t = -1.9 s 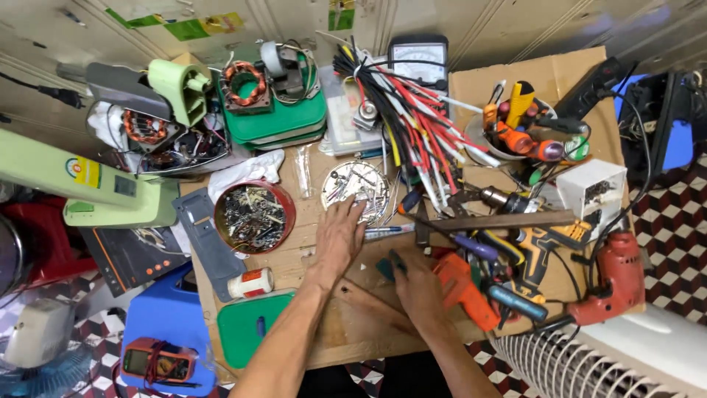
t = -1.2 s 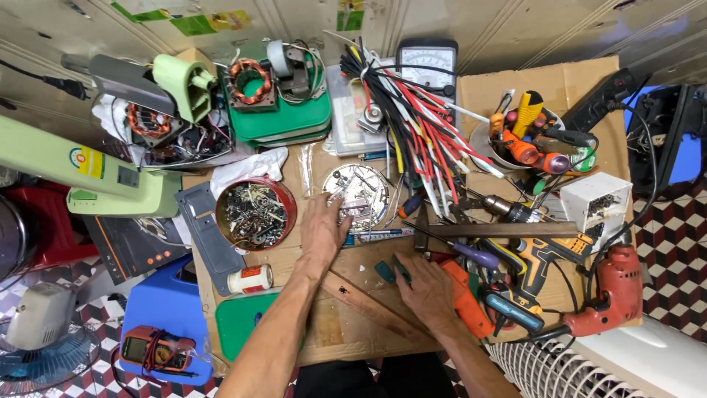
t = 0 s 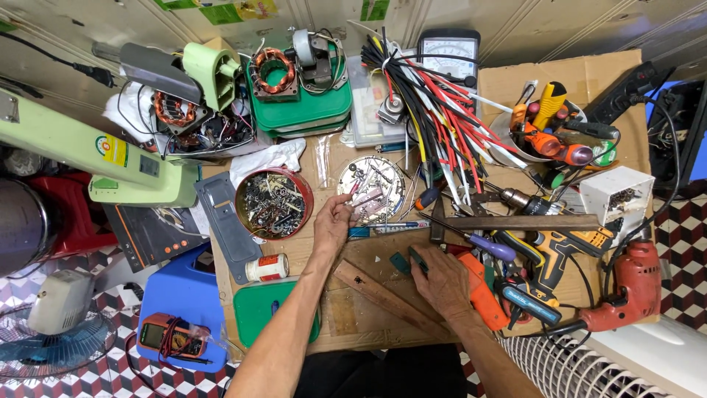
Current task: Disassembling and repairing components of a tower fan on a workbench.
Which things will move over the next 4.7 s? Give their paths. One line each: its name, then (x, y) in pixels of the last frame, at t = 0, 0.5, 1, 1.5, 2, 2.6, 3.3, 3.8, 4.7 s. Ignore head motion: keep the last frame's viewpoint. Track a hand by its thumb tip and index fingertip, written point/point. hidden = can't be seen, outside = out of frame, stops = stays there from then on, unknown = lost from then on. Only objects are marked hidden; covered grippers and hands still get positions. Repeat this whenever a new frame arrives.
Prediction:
teal remote control casing: (419, 261) (416, 261) (416, 262) (416, 260) (376, 263) (375, 274) (374, 264) (407, 256) (413, 259)
left hand: (349, 208)/(350, 199) (358, 206)/(359, 199) (360, 203)/(358, 201) (361, 193)/(359, 187) (355, 242)/(359, 233) (362, 268)/(364, 260) (382, 270)/(377, 255) (361, 179)/(366, 174) (360, 179)/(352, 183)
right hand: (414, 261)/(417, 247) (412, 262)/(415, 248) (411, 262)/(414, 247) (409, 263)/(413, 248) (373, 271)/(378, 259) (372, 281)/(370, 259) (375, 267)/(373, 262) (402, 256)/(405, 241) (408, 263)/(408, 248)

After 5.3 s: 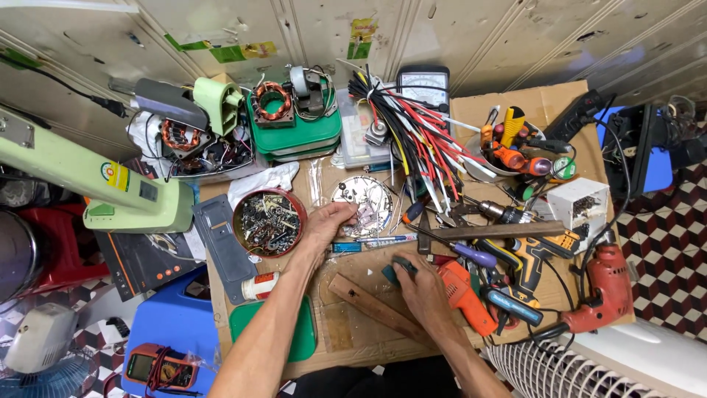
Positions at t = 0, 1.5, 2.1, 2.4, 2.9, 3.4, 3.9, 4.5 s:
teal remote control casing: (405, 266) (372, 255) (375, 253) (385, 254) (385, 261) (384, 266) (382, 268) (382, 275)
left hand: (355, 211)/(355, 213) (364, 245)/(361, 243) (345, 240)/(354, 237) (341, 241)/(351, 235) (371, 255)/(375, 250) (371, 263)/(375, 252) (374, 277)/(379, 251) (378, 280)/(379, 271)
right hand: (398, 267)/(396, 255) (369, 263)/(377, 247) (370, 259)/(371, 248) (382, 257)/(378, 245) (378, 264)/(377, 249) (378, 267)/(377, 252) (381, 272)/(377, 256) (381, 278)/(378, 263)

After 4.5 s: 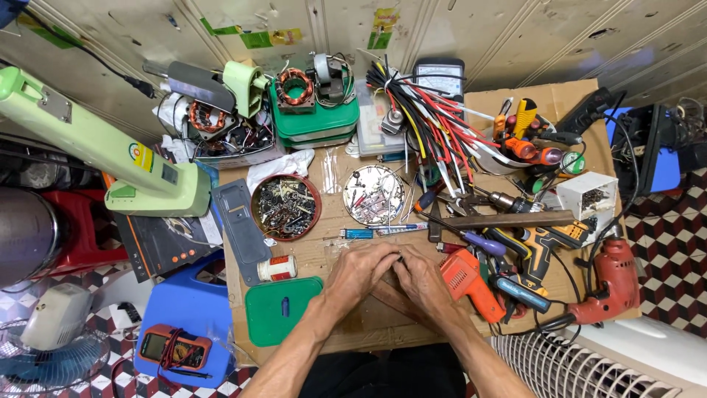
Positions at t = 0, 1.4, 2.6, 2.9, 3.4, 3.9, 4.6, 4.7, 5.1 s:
teal remote control casing: (398, 259) (401, 257) (419, 256) stops
left hand: (394, 261)/(396, 252) (395, 270)/(407, 247) (321, 225)/(325, 226) (298, 219)/(300, 216) (381, 214)/(374, 192) (366, 204)/(364, 199) (374, 221)/(366, 194) (370, 209)/(363, 191) (367, 206)/(357, 194)
right hand: (396, 262)/(393, 249) (398, 262)/(393, 248) (413, 258)/(411, 247) stops

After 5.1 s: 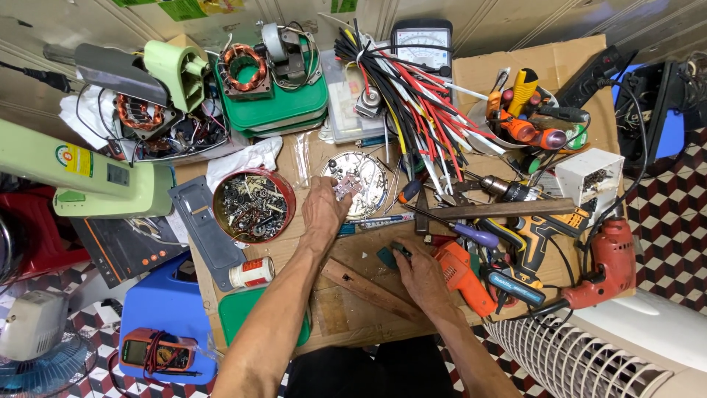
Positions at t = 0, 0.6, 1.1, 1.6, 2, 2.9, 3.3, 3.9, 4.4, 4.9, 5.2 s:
teal remote control casing: (402, 251) (402, 249) (403, 249) (402, 250) (405, 250) (400, 255) (381, 264) (388, 319) (386, 348) (375, 359) (364, 356)
left hand: (345, 197)/(333, 185) (345, 188)/(332, 181) (339, 184)/(328, 179) (357, 192)/(351, 179) (366, 205)/(367, 200) (376, 206)/(374, 202) (363, 251)/(369, 244) (373, 337)/(377, 319) (370, 366)/(372, 351) (366, 362)/(366, 351) (351, 361)/(358, 352)
right hand: (395, 254)/(396, 239) (397, 255)/(399, 240) (398, 255)/(401, 256) (396, 253)/(398, 244) (397, 253)/(400, 245) (393, 256)/(393, 242) (374, 276)/(387, 270) (387, 334)/(391, 320) (386, 364)/(384, 348) (371, 366)/(357, 340) (366, 360)/(354, 336)

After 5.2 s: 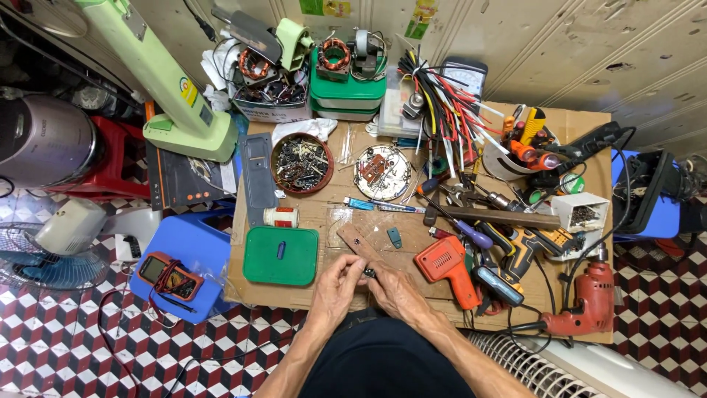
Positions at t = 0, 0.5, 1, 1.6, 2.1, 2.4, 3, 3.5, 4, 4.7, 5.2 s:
teal remote control casing: (370, 273) (360, 266) (356, 262) (358, 257) (352, 234) (346, 226) (391, 223) (396, 238) (394, 244) (342, 215) (295, 147)
small teal battery cover: (394, 238) (394, 238) (394, 238) (394, 238) (395, 235) (396, 233) (410, 209) (411, 222) (409, 233) hidden hidden
left hand: (362, 264)/(367, 265) (352, 258)/(354, 254) (349, 252)/(352, 250) (348, 259)/(351, 253) (354, 241)/(350, 213) (351, 232)/(347, 220) (373, 234)/(379, 231) (379, 251)/(385, 241) (382, 255)/(386, 239) (339, 226)/(339, 214) (289, 157)/(281, 140)
right hand: (369, 281)/(363, 264) (354, 275)/(357, 267) (350, 269)/(355, 268) (352, 260)/(348, 252) (378, 228)/(381, 224) (394, 236)/(405, 229) (404, 214)/(401, 200) (406, 232)/(397, 221) (401, 243)/(394, 236) (394, 235)/(406, 209) (408, 257)/(421, 249)

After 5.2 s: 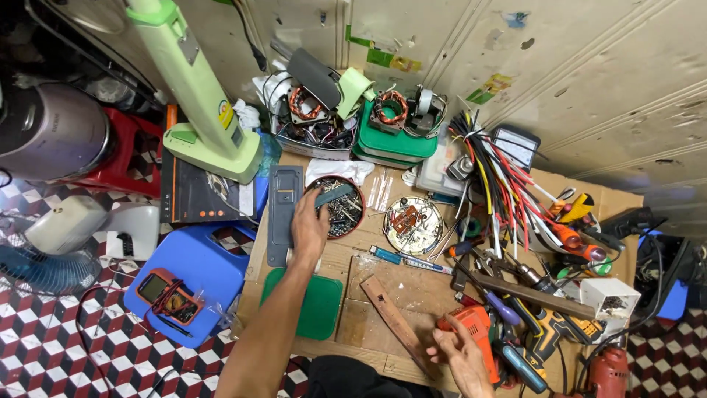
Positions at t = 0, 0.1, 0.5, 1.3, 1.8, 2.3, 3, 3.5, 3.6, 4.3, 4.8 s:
small circuit board: (405, 220) (405, 220) (410, 221) (393, 231) (399, 226) (409, 262) (423, 313) (423, 313) (423, 313) hidden hidden
thin solder wire: (444, 239) (444, 239) (444, 239) (444, 239) (444, 239) (444, 239) (441, 237) (430, 250) (432, 250) (430, 277) (426, 278)
small red plastic piece: hidden hidden hidden hidden hidden hidden hidden (380, 190) (381, 186) (393, 178) (393, 178)
left hand: (327, 207)/(320, 188) (343, 223)/(341, 211) (411, 232)/(401, 216) (405, 232)/(398, 227) (397, 234)/(402, 225) (417, 302)/(416, 285) (397, 221)/(388, 219) (385, 195)/(381, 199) (386, 190)/(380, 185) (384, 192)/(381, 196) (380, 234)/(377, 224)
right hand: (437, 332)/(447, 318) (437, 329)/(443, 318) (434, 320)/(435, 309) (440, 302)/(443, 290) (432, 329)/(430, 315) (432, 334)/(431, 323) (409, 239)/(414, 247) (415, 257)/(409, 262) (417, 258)/(411, 265) (422, 303)/(417, 309) (424, 301)/(423, 309)

